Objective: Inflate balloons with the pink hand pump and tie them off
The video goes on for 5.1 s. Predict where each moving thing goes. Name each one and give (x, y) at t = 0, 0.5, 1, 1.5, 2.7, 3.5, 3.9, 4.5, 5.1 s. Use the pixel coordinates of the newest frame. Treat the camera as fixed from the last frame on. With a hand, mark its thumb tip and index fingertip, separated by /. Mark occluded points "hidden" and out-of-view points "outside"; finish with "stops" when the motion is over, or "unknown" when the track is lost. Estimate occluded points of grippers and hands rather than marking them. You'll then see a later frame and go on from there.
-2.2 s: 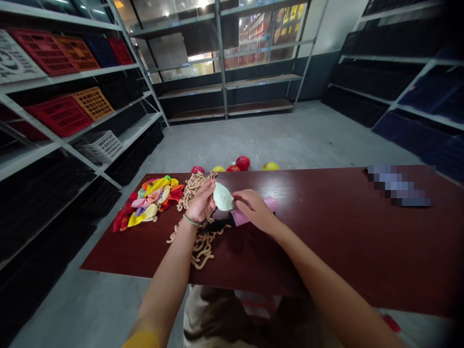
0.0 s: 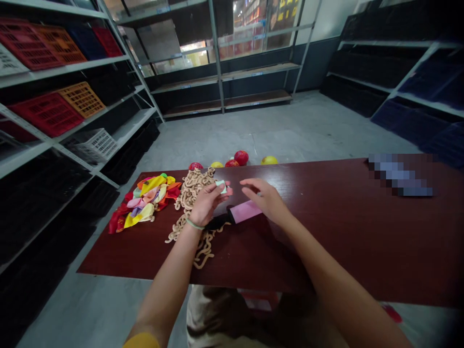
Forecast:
pale mint-green balloon: (221, 187) (179, 177) (171, 181) (180, 180) (145, 198) (137, 186) (150, 177) (149, 178) (128, 201)
pink hand pump: (242, 212) (246, 194) (235, 196) (236, 194) (223, 201) (231, 195) (225, 200) (229, 199) (234, 194)
left hand: (225, 185)/(229, 184) (181, 175)/(183, 171) (180, 176)/(178, 172) (193, 175)/(193, 179) (160, 186)/(163, 187) (167, 182)/(170, 186) (180, 181)/(183, 185) (179, 179)/(183, 185) (162, 185)/(165, 190)
right hand: (243, 192)/(238, 186) (253, 202)/(245, 187) (241, 203)/(237, 184) (242, 201)/(238, 182) (238, 206)/(229, 191) (246, 200)/(240, 187) (236, 206)/(232, 191) (240, 205)/(237, 191) (249, 198)/(245, 186)

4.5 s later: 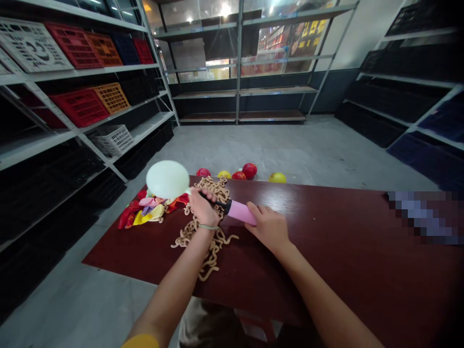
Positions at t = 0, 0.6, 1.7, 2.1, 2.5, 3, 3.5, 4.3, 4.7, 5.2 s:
pale mint-green balloon: (167, 180) (146, 199) (154, 182) (135, 194) (140, 185) (165, 171) (138, 190) (140, 191) (147, 176) (169, 167)
left hand: (195, 185)/(198, 191) (178, 188)/(180, 193) (197, 180)/(198, 186) (182, 182)/(184, 187) (185, 179)/(187, 185) (199, 182)/(203, 187) (178, 181)/(183, 188) (186, 184)/(191, 190) (182, 180)/(186, 186) (199, 183)/(203, 188)
right hand: (249, 219)/(248, 204) (260, 214)/(257, 201) (256, 214)/(254, 200) (255, 215)/(253, 200) (260, 212)/(256, 198) (247, 219)/(244, 202) (257, 214)/(253, 198) (255, 216)/(252, 198) (256, 213)/(253, 198) (249, 216)/(247, 200)

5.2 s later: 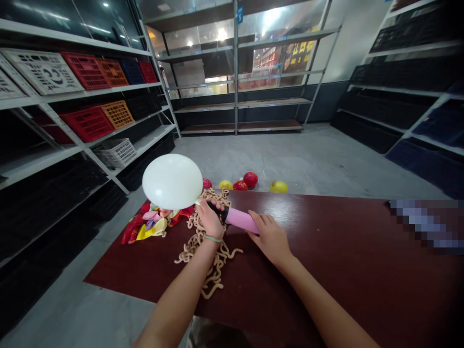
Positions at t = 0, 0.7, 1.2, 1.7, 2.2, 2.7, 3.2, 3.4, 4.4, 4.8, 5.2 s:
pale mint-green balloon: (173, 182) (161, 194) (132, 214) (155, 187) (157, 198) (159, 202) (154, 188) (143, 198) (246, 174) (271, 188) (269, 189)
pink hand pump: (239, 219) (238, 216) (253, 211) (248, 212) (241, 218) (246, 216) (253, 213) (258, 208) (253, 229) stops
left hand: (202, 197)/(206, 202) (201, 198)/(205, 202) (182, 197)/(188, 201) (194, 196)/(198, 200) (201, 200)/(208, 204) (204, 196)/(212, 201) (192, 195)/(198, 199) (182, 196)/(189, 198) (238, 207)/(238, 218) (246, 218)/(242, 219) (250, 220)/(246, 220)
right hand: (253, 228)/(249, 212) (255, 225)/(251, 210) (271, 218)/(267, 206) (267, 220)/(260, 206) (258, 227)/(251, 209) (259, 225)/(254, 208) (266, 222)/(261, 206) (270, 218)/(268, 203) (264, 223)/(262, 216) (261, 224)/(247, 213) (259, 221)/(247, 208)

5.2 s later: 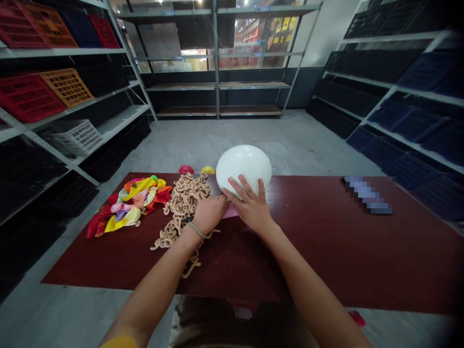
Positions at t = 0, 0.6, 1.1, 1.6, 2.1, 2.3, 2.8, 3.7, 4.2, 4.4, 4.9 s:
pale mint-green balloon: (244, 170) (253, 171) (255, 172) (245, 174) (243, 173) (240, 171) (239, 172) (234, 169) (219, 153) (225, 148) (230, 164)
short piece of beige cord: (214, 232) (214, 232) (214, 232) (211, 233) (213, 214) (212, 204) (213, 162) (214, 187) stops
left hand: (227, 201)/(224, 202) (227, 196)/(225, 206) (227, 197)/(227, 199) (217, 194)/(218, 198) (218, 193)/(218, 195) (218, 192)/(218, 194) (219, 193)/(220, 192) (208, 182)/(210, 185) (216, 189)/(216, 191) (216, 189)/(216, 191) (207, 182)/(207, 186)
right hand: (235, 201)/(223, 190) (239, 195)/(231, 187) (239, 198)/(228, 190) (220, 228)/(216, 224) (232, 205)/(230, 206) (232, 186)/(224, 185) (220, 124)/(219, 130) (228, 184)/(227, 187) (229, 188)/(232, 191) (228, 184)/(230, 187) (230, 190)/(229, 189)

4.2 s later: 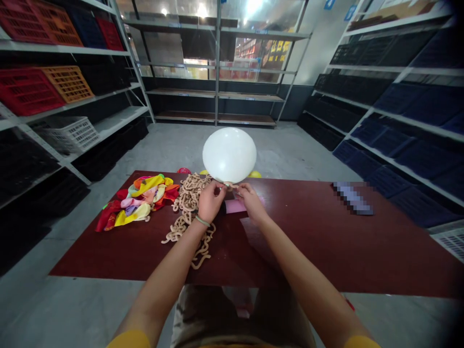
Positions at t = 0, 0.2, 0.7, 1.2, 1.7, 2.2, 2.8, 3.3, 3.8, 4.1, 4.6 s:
pale mint-green balloon: (229, 155) (235, 151) (239, 165) (238, 168) (242, 171) (243, 171) (246, 173) (240, 171) (242, 171) (239, 169) (237, 170)
short piece of beige cord: (228, 187) (230, 187) (227, 186) (235, 192) (242, 195) (241, 193) (238, 194) (231, 192) (235, 191) (235, 191) (237, 195)
left hand: (226, 187)/(225, 189) (225, 188)/(225, 189) (218, 181)/(217, 185) (227, 197)/(236, 191) (237, 198)/(237, 202) (237, 199)/(235, 204) (239, 201)/(235, 206) (229, 190)/(228, 202) (231, 189)/(232, 200) (233, 189)/(232, 194) (236, 198)/(235, 197)
right hand: (238, 187)/(239, 190) (236, 184)/(237, 186) (239, 188)/(237, 188) (243, 195)/(238, 195) (251, 189)/(247, 188) (245, 192)/(246, 187) (244, 195)/(241, 191) (240, 196)/(237, 187) (251, 190)/(247, 191) (249, 196)/(245, 195) (247, 192)/(242, 191)

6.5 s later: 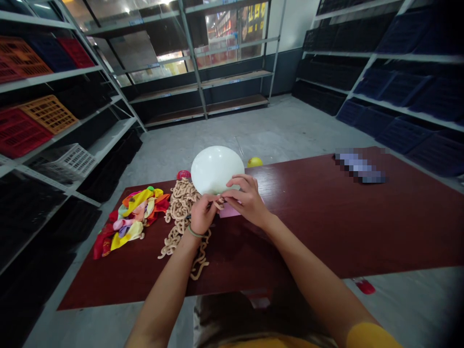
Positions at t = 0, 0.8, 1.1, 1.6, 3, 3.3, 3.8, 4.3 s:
pale mint-green balloon: (218, 170) (222, 169) (219, 168) (221, 168) (221, 135) (232, 171) stops
short piece of beige cord: (219, 203) (218, 202) (218, 201) (215, 200) (220, 155) (224, 155) hidden hidden
left hand: (218, 201)/(219, 200) (220, 199)/(220, 197) (219, 197)/(219, 197) (216, 194)/(216, 195) (227, 180)/(221, 162) (217, 181)/(218, 175) (178, 219)/(180, 214) (137, 238)/(134, 229)
right hand: (226, 196)/(223, 198) (234, 191)/(231, 192) (233, 192)/(229, 192) (232, 190)/(229, 189) (240, 182)/(240, 171) (239, 183)/(235, 179) (212, 217)/(209, 217) (205, 235)/(201, 235)

